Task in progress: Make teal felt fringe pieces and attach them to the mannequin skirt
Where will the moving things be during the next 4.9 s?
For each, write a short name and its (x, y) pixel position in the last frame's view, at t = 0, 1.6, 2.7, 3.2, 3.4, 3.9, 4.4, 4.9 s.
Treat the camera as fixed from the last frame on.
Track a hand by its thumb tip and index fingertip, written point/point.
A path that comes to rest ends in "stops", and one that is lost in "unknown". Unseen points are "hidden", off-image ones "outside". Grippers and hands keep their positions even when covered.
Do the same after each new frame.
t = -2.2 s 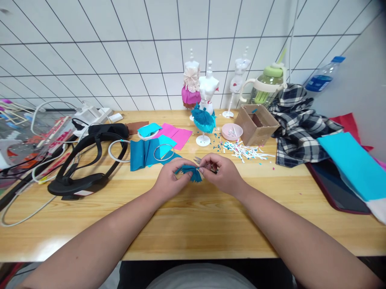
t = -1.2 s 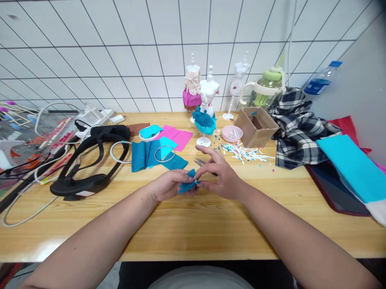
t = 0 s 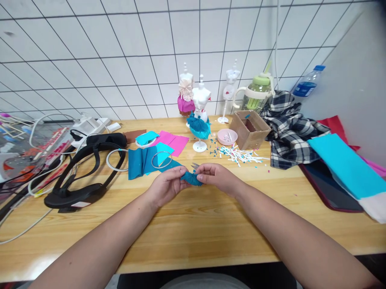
teal felt fringe piece: (191, 177) (200, 136) (200, 130) (202, 131) (203, 131) (204, 132) (187, 126) (194, 129)
white mini mannequin with teal skirt: (200, 118) (200, 118) (203, 119) (205, 118) (207, 119) (211, 120) (185, 113) (193, 116)
left hand: (186, 170)/(187, 172) (201, 145)/(202, 146) (199, 147)/(201, 147) (199, 148)/(202, 148) (198, 146)/(202, 148) (197, 146)/(200, 149) (194, 142)/(195, 146) (194, 145)/(195, 149)
right hand: (195, 178)/(196, 176) (210, 123)/(209, 126) (210, 118)/(210, 122) (210, 119)/(212, 121) (212, 120)/(214, 123) (215, 119)/(224, 119) (205, 121)/(205, 127) (207, 122)/(208, 127)

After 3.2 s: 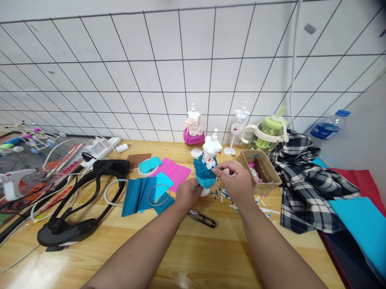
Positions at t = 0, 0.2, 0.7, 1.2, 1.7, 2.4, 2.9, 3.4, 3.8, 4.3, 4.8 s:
teal felt fringe piece: (205, 173) (207, 172) (207, 174) (190, 166) (196, 170) (199, 166) (200, 166) (202, 169) (202, 170) (199, 165) hidden
white mini mannequin with teal skirt: (209, 163) (211, 164) (215, 166) (189, 157) (197, 160) (201, 157) (202, 157) (206, 160) (206, 161) (201, 156) (203, 154)
left hand: (201, 186)/(204, 187) (200, 185)/(204, 187) (199, 184)/(202, 186) (196, 180)/(197, 183) (196, 182)/(197, 186) (199, 180)/(197, 184) (199, 181)/(198, 183) (198, 181)/(198, 183) (198, 182)/(198, 185) (199, 180)/(195, 184) (199, 179)/(195, 180)
right hand: (214, 168)/(215, 170) (216, 170)/(218, 172) (218, 172)/(229, 169) (207, 175)/(207, 176) (209, 178)/(210, 177) (210, 178)/(212, 176) (209, 177)/(209, 175) (212, 174)/(216, 180) (211, 175)/(216, 182) (213, 177)/(213, 176) (211, 181)/(212, 179)

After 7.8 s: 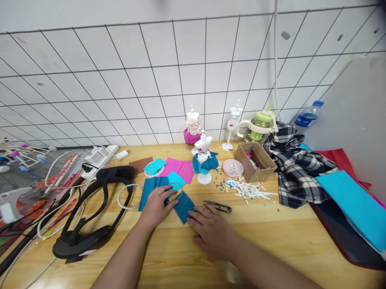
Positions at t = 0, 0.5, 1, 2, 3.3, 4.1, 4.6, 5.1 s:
small teal felt rectangle: (183, 206) (198, 215) (201, 209) (204, 207) (203, 209) (204, 207) (201, 211) (204, 214)
left hand: (178, 201)/(177, 192) (189, 219)/(189, 212) (196, 222)/(199, 223) (200, 223)/(202, 219) (199, 211)/(201, 200) (202, 215)/(204, 212) (203, 220)/(203, 209) (201, 216)/(200, 213)
right hand: (195, 240)/(188, 222) (203, 233)/(197, 223) (209, 224)/(205, 219) (208, 214)/(211, 217) (210, 215)/(206, 204) (210, 211)/(208, 204) (210, 216)/(205, 214) (210, 216)/(206, 211)

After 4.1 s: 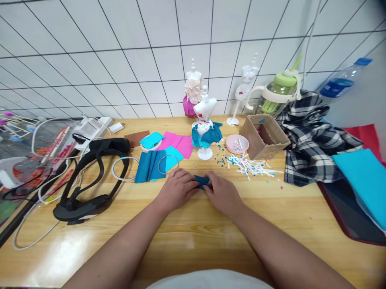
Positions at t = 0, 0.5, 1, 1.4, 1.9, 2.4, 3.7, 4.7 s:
black thread snips: hidden hidden hidden hidden hidden hidden (214, 181) (204, 183)
small teal felt rectangle: (201, 181) (198, 185) (200, 188) (200, 185) (197, 188) (204, 175) (182, 168) (196, 167)
left hand: (199, 189)/(200, 186) (199, 194)/(200, 183) (197, 190)/(197, 187) (189, 180)/(194, 176) (194, 187)/(192, 189) (196, 181)/(196, 174) (186, 173)/(183, 173) (201, 171)/(198, 172)
right hand: (207, 186)/(205, 179) (207, 190)/(201, 188) (206, 190)/(203, 185) (211, 187)/(205, 186) (207, 191)/(200, 180) (210, 180)/(211, 177) (217, 185)/(215, 186) (201, 185)/(198, 186)

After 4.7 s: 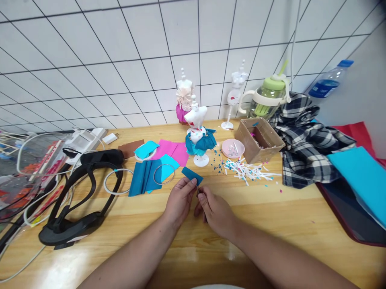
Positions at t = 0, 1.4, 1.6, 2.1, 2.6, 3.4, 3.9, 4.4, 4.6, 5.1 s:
black thread snips: (201, 193) (205, 191) (206, 191) (206, 191) (205, 192) (217, 185) (203, 192) (203, 192) (203, 192) (206, 192)
right hand: (198, 194)/(195, 196) (207, 192)/(204, 195) (207, 192)/(205, 198) (206, 193)/(207, 200) (206, 191)/(206, 197) (203, 188)/(206, 190) (202, 193)/(199, 197) (200, 193)/(198, 197) (200, 193)/(198, 197) (207, 192)/(205, 199)

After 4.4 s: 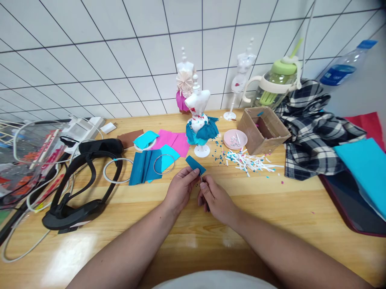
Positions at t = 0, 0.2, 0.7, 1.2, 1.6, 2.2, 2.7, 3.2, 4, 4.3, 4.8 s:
right hand: (200, 183)/(198, 187) (200, 183)/(198, 187) (207, 182)/(205, 189) (208, 181)/(206, 189) (208, 180)/(207, 190) (206, 182)/(208, 191) (203, 182)/(200, 187) (203, 183)/(201, 187) (210, 179)/(207, 186) (209, 179)/(207, 187) (207, 180)/(209, 189)

